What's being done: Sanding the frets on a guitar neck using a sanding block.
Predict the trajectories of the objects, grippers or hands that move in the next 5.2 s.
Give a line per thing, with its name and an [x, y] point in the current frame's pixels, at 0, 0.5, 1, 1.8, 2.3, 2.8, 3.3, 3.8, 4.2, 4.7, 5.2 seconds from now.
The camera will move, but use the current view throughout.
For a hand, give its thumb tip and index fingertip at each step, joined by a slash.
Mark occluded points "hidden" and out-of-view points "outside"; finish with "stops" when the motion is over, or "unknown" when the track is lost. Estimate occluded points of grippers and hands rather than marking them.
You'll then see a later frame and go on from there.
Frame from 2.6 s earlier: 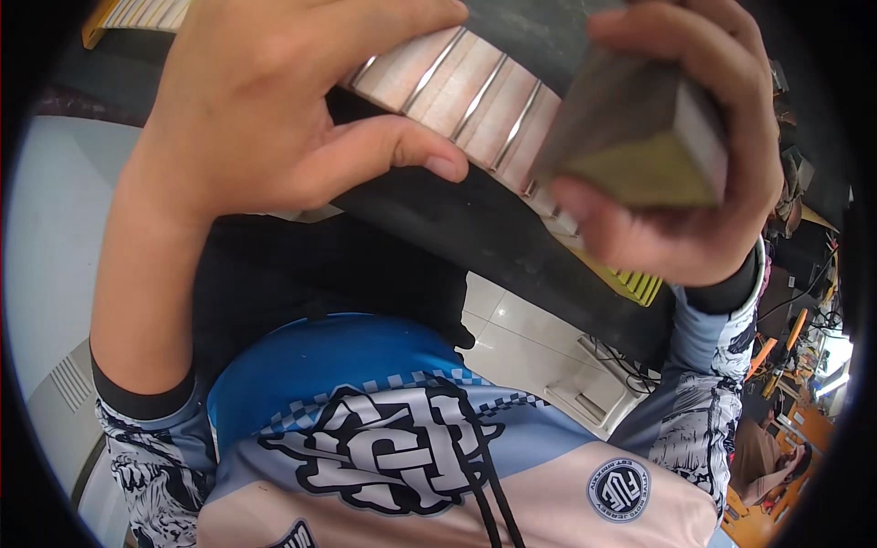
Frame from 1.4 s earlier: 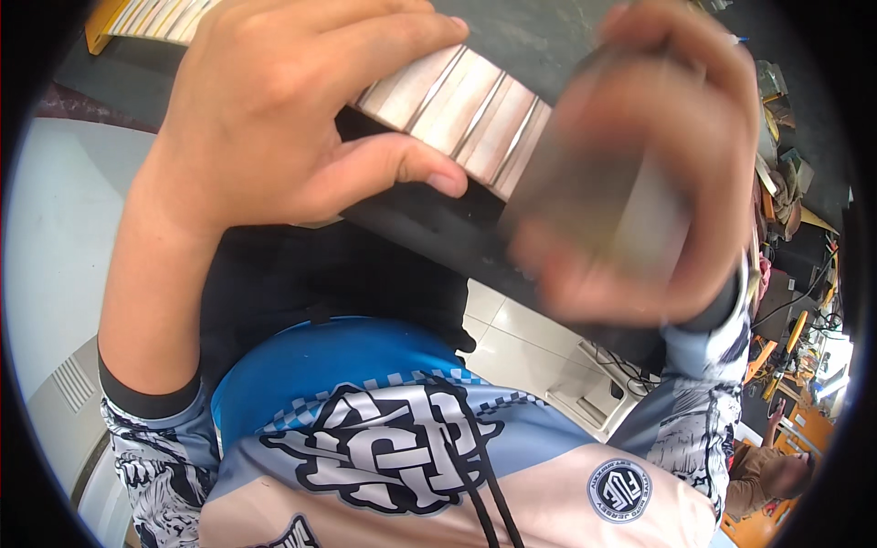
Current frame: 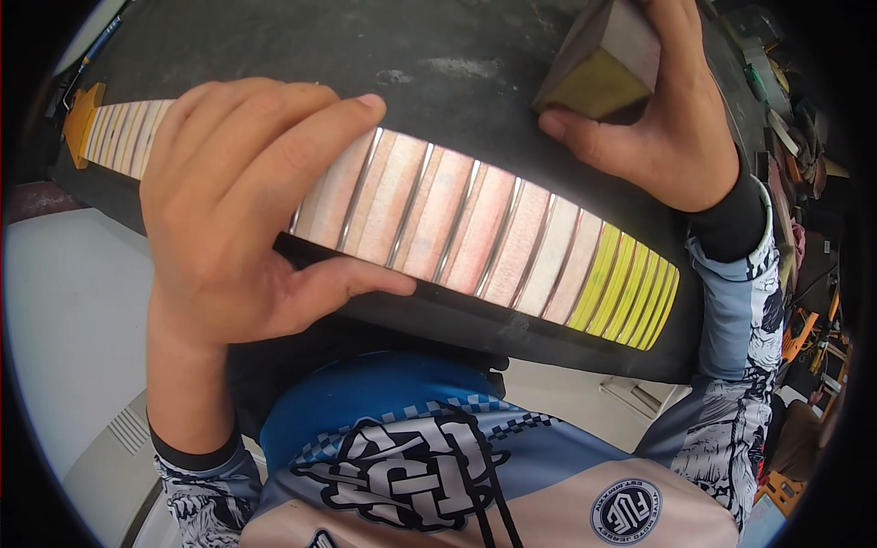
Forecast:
thick gray-brown sanding block: [600, 63] [600, 71] [601, 76] [600, 72] [600, 70] [598, 69] [602, 65] [596, 55] [596, 54] [618, 81] [569, 160]
left hand: [395, 281]/[359, 103] [468, 337]/[491, 187] [496, 341]/[509, 194] [514, 386]/[501, 256] [514, 388]/[487, 265] [509, 351]/[508, 162] [375, 283]/[342, 49] [423, 302]/[371, 92] [416, 310]/[370, 101] [415, 276]/[366, 98] [428, 215]/[370, 81]

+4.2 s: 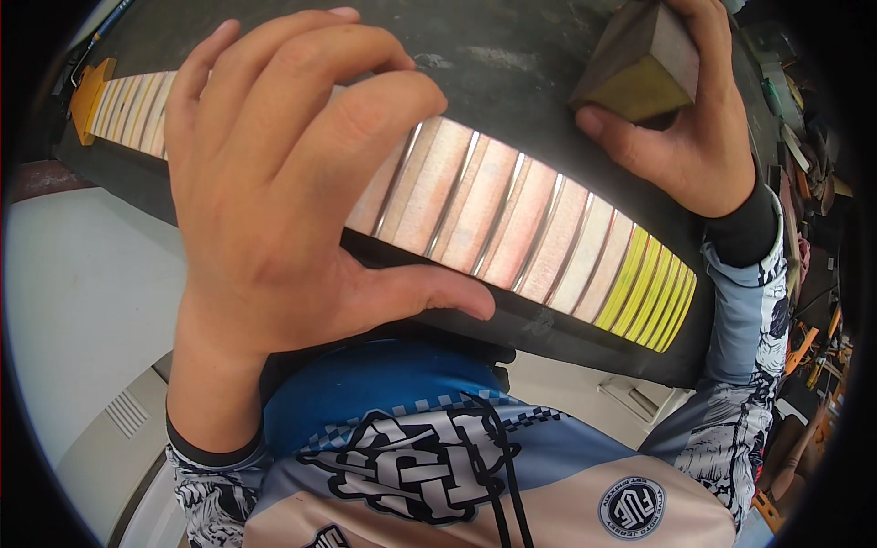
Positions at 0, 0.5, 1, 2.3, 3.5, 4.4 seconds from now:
thick gray-brown sanding block: [639, 64] [669, 98] [635, 165] [671, 46] [636, 179] [635, 48]
left hand: [455, 300]/[437, 87] [452, 266]/[427, 83] [471, 205]/[432, 67] [495, 210]/[443, 99] [501, 234]/[450, 123] [488, 211]/[438, 104]
right hand: [594, 122]/outside [606, 187]/outside [550, 246]/[616, 48] [626, 76]/outside [578, 196]/[654, 32] [589, 91]/outside

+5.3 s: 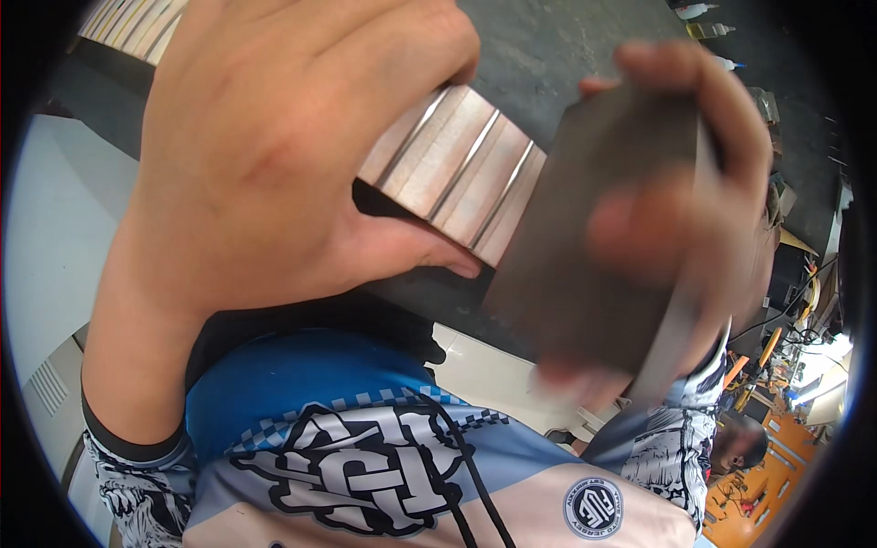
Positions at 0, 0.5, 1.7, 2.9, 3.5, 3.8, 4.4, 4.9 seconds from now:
thick gray-brown sanding block: [610, 233] [661, 67] [662, 189] stops
left hand: [431, 213]/[442, 73] [434, 218]/[476, 65] [536, 173]/[543, 98] [534, 202]/[531, 133] [541, 180]/[549, 109] [527, 176]/[538, 104] [460, 170]/[468, 109] [423, 165]/[440, 114]
right hand: [578, 248]/[645, 109] [647, 63]/[701, 27] [659, 202]/[686, 190] [736, 179]/[741, 179] [642, 427]/[648, 428] [708, 369]/[717, 368] [840, 280]/[843, 272] unknown

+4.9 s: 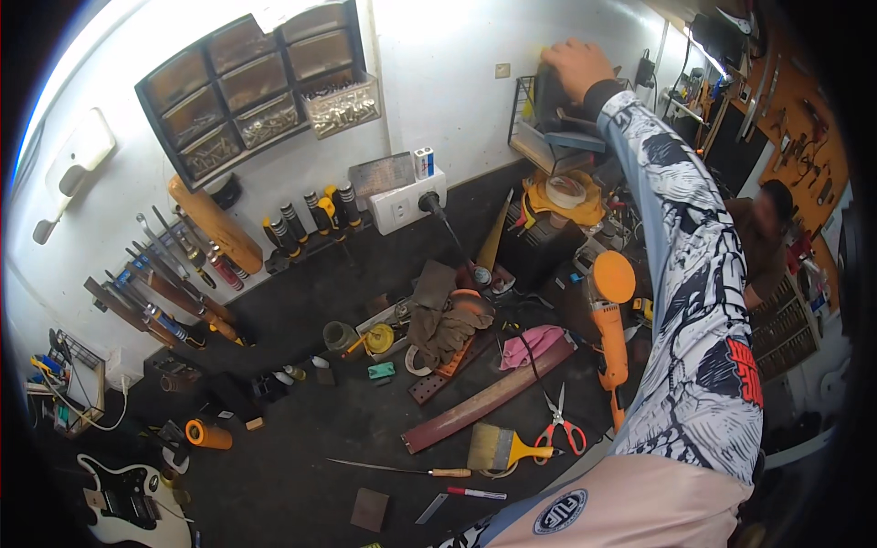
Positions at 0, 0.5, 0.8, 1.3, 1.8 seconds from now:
thin gray and green sanding pad: [551, 90] [599, 46] [514, 474] outside outside
right hand: [561, 67]/[550, 59] [608, 43]/[611, 17] [568, 463]/[551, 440] outside outside

